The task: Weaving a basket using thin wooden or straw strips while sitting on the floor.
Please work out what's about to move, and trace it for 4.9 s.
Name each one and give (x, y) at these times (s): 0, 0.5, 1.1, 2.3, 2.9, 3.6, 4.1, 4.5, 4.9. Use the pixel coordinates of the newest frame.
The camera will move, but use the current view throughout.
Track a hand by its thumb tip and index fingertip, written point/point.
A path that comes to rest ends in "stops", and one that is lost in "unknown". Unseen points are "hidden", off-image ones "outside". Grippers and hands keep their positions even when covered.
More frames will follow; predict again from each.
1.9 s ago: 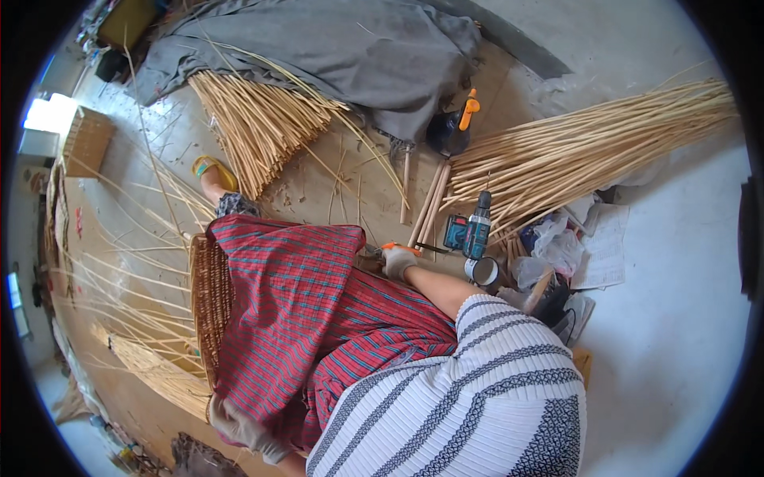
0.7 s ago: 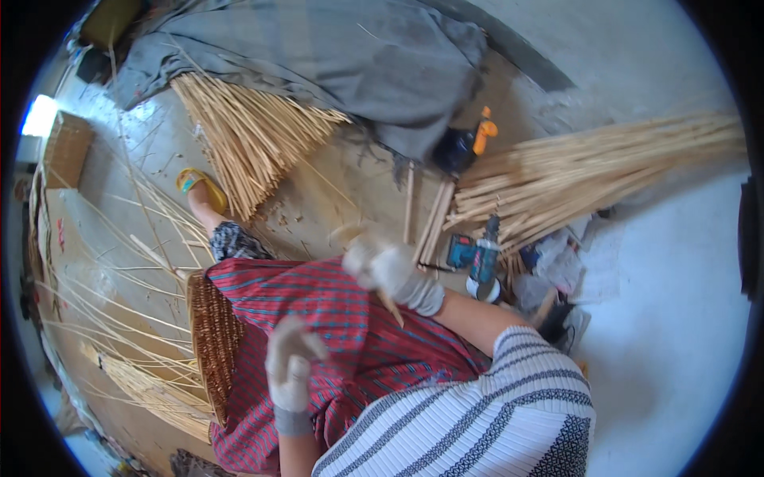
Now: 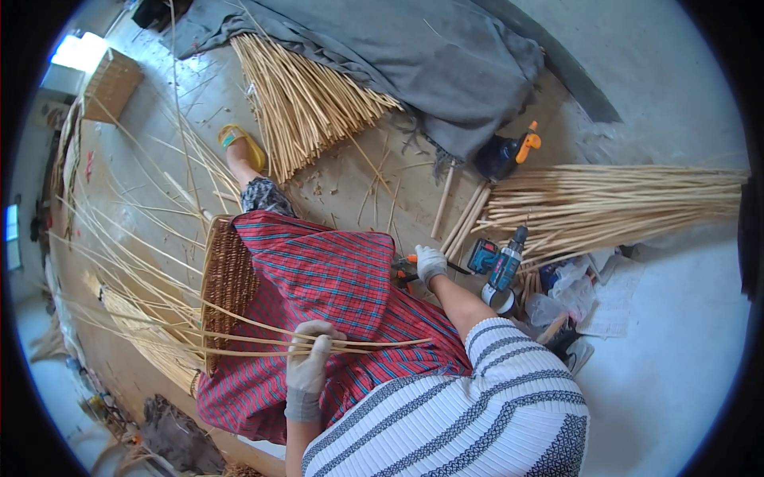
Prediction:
unfinished wicker basket: (227, 286) (227, 286) (227, 286) (227, 286) (227, 286) (255, 302) (251, 306) (242, 317) (240, 323)
orange-handled pruning shears: (407, 267) (398, 193) (359, 232) (434, 253) hidden hidden hidden hidden hidden
small bunch of willow strips: (269, 342) (212, 323) (198, 346) (226, 306) (347, 329) (353, 346) (353, 346) (332, 396) (281, 415)
single willow strip: hidden hidden hidden hidden (183, 294) (334, 299) (345, 311) (314, 300) (310, 312)
left hand: (318, 335)/(321, 327) (221, 310)/(227, 299) (209, 331)/(215, 324) (241, 317)/(241, 315) (308, 413)/(301, 401) (260, 330)/(266, 322) (270, 333)/(275, 329) (328, 389)/(324, 387) (282, 350)/(291, 338)
right hand: (417, 260)/(416, 254) (414, 201)/(412, 193) (361, 234)/(354, 198) (391, 212)/(388, 204) (181, 282)/(167, 292) (267, 323)/(259, 321) (272, 327)/(263, 324) (266, 322)/(256, 320) (273, 335)/(262, 332)

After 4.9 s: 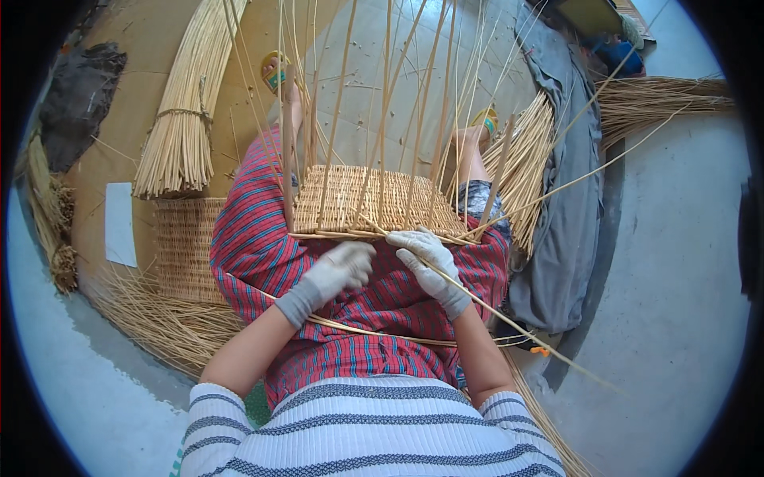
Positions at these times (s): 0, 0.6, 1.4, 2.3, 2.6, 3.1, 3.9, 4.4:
unfinished wicker basket: (376, 203) (373, 202) (378, 192) (376, 214) (381, 211) (392, 205) (390, 205) (378, 219)
single willow strip: (483, 304) (413, 324) (415, 323) (393, 295) (414, 289) (499, 234) (446, 153) (493, 244)
left hand: (358, 257)/(366, 258) (344, 239)/(366, 242) (345, 225)/(359, 234) (345, 247)/(364, 254) (342, 232)/(361, 241) (369, 197)/(373, 181) (373, 220)/(381, 184) (360, 191)/(370, 155)
right hand: (400, 257)/(393, 241) (366, 283)/(359, 266) (358, 274)/(355, 260) (343, 302)/(352, 285) (353, 257)/(359, 262) (419, 226)/(420, 219) (439, 182)/(449, 160) (376, 248)/(395, 225)

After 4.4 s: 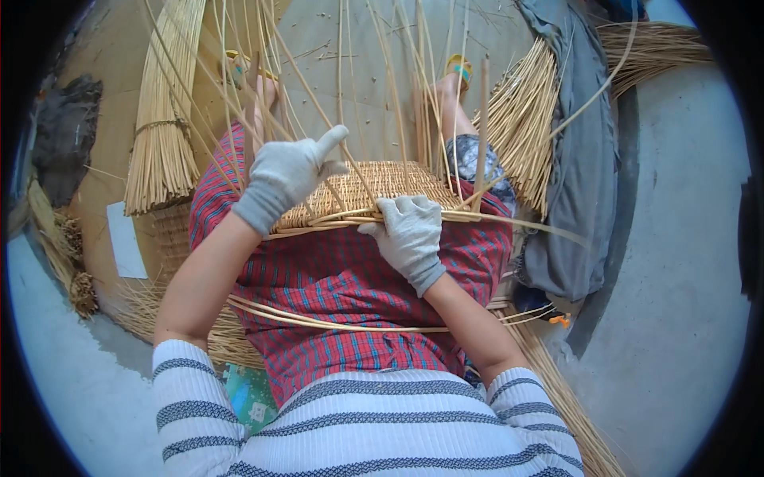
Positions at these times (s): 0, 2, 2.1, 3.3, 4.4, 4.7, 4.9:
unfinished wicker basket: (370, 193) (368, 187) (369, 188) (377, 181) (364, 184) (382, 180) (383, 180)
small bunch of willow strips: (352, 327) (352, 327) (352, 327) (352, 327) (368, 275) (479, 260) (471, 254)
single willow strip: (489, 218) (516, 236) stops
single willow strip: hidden (432, 262) (429, 262) (364, 90) (528, 211) stops
left hand: (336, 170)/(342, 128) (322, 186)/(376, 161) (323, 188)/(378, 164) (363, 205)/(370, 187) (359, 166)/(386, 141) (343, 191)/(399, 182) (348, 190)/(403, 185)
right hand: (364, 229)/(381, 201) (413, 248)/(420, 244) (407, 246)/(415, 243) (359, 121)/(346, 71) (366, 283)/(342, 253) (448, 250)/(435, 231) (445, 248)/(434, 227)

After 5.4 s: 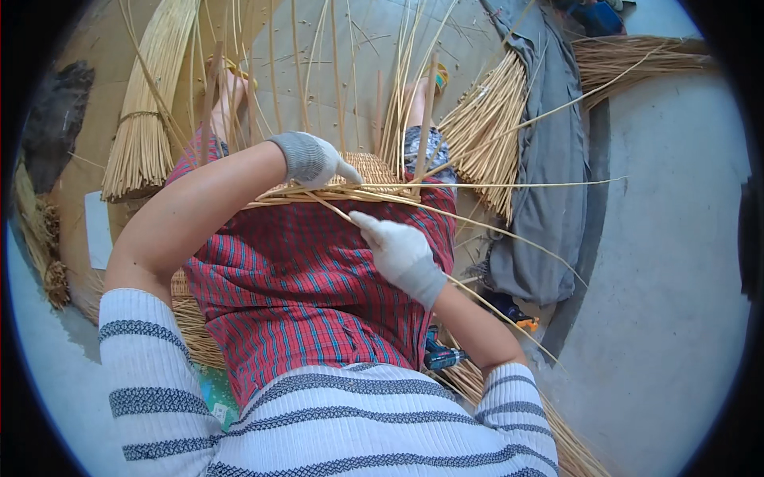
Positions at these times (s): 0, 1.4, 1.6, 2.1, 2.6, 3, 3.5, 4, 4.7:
unfinished wicker basket: (352, 174) (350, 172) (340, 173) (304, 176) (308, 181) (313, 177) (315, 172) (297, 155) (299, 157)
small bunch of willow strips: (400, 244) (457, 219) (457, 219) (457, 219) (457, 219) (479, 224) hidden hidden hidden
single willow strip: (483, 225) (480, 124) (506, 145) (506, 201) (506, 201) (506, 201) hidden hidden hidden
left hand: (310, 176)/(362, 186) (340, 193)/(355, 183) (338, 195)/(352, 181) (373, 208)/(385, 172) (385, 203)/(386, 185) (388, 193)/(385, 186) (373, 198)/(383, 154) (355, 169)/(375, 142) (387, 159)/(381, 141)
right hand: (372, 234)/(359, 216) (460, 135)/(479, 101) (453, 109)/(492, 77) (354, 86)/(359, 96) (367, 91)/(367, 90) (447, 206)/(426, 220) (397, 112)/(407, 76) (360, 97)/(368, 81) (399, 169)/(410, 155)

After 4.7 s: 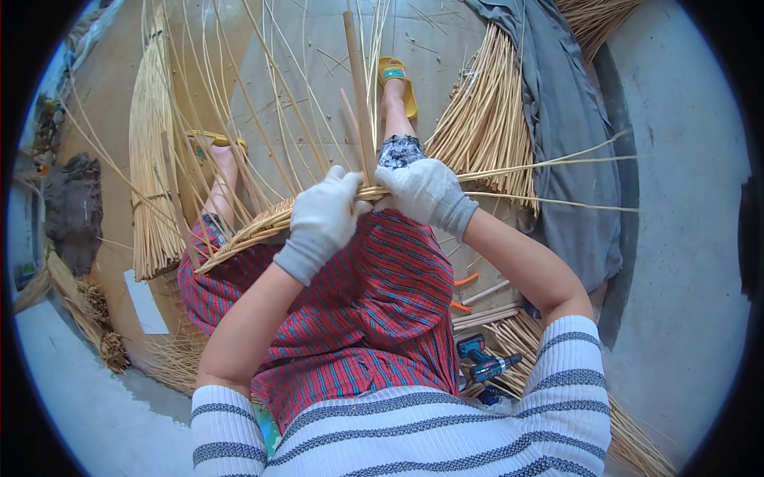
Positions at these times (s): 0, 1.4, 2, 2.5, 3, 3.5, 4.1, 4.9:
unfinished wicker basket: (277, 222) (284, 214) (229, 219) (280, 276) (250, 263) (279, 264) (286, 254) (285, 250)
left hand: (363, 195)/(352, 178) (375, 187)/(365, 177) (303, 139)/(301, 135) (301, 394)/(290, 369) (223, 297)/(214, 287) (247, 296)/(233, 288) (249, 267)/(233, 279) (243, 272)/(231, 280)
right hand: (380, 200)/(387, 182) (378, 171)/(371, 109) (378, 149)/(384, 94) (427, 269)/(430, 264) (317, 312)/(313, 264) (369, 419)/(398, 416) (173, 252)/(172, 234) (388, 273)/(461, 205)

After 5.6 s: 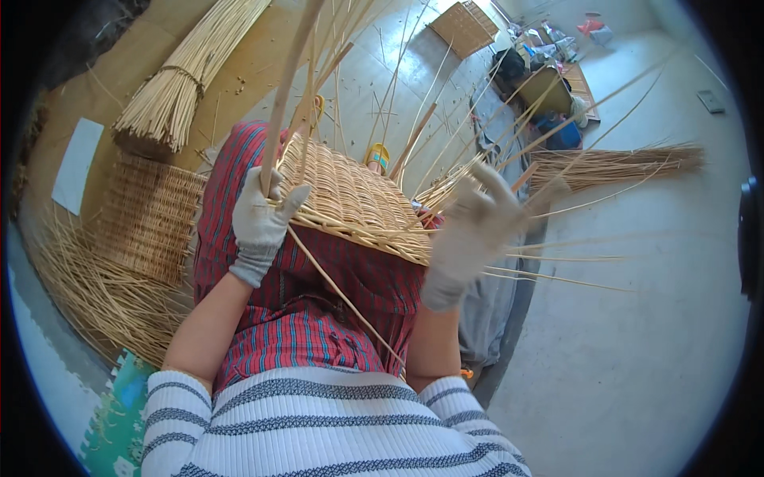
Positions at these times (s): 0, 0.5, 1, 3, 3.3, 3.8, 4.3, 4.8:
unfinished wicker basket: (352, 197) (350, 204) (367, 202) (341, 204) (343, 195) (351, 204) (338, 190) (334, 189)
left hand: (305, 195)/(276, 188) (284, 195)/(264, 190) (302, 185)/(277, 181) (325, 233)/(329, 217) (317, 212)/(324, 198) (300, 216)/(322, 202) (321, 227)/(340, 202) (336, 233)/(355, 215)
right hand: (457, 190)/(485, 187) (427, 239)/(436, 227) (453, 224)/(504, 206) (321, 225)/(331, 211) (315, 208)/(327, 195) (458, 229)/(487, 222) (356, 87)/(353, 92) (385, 140)/(392, 124)

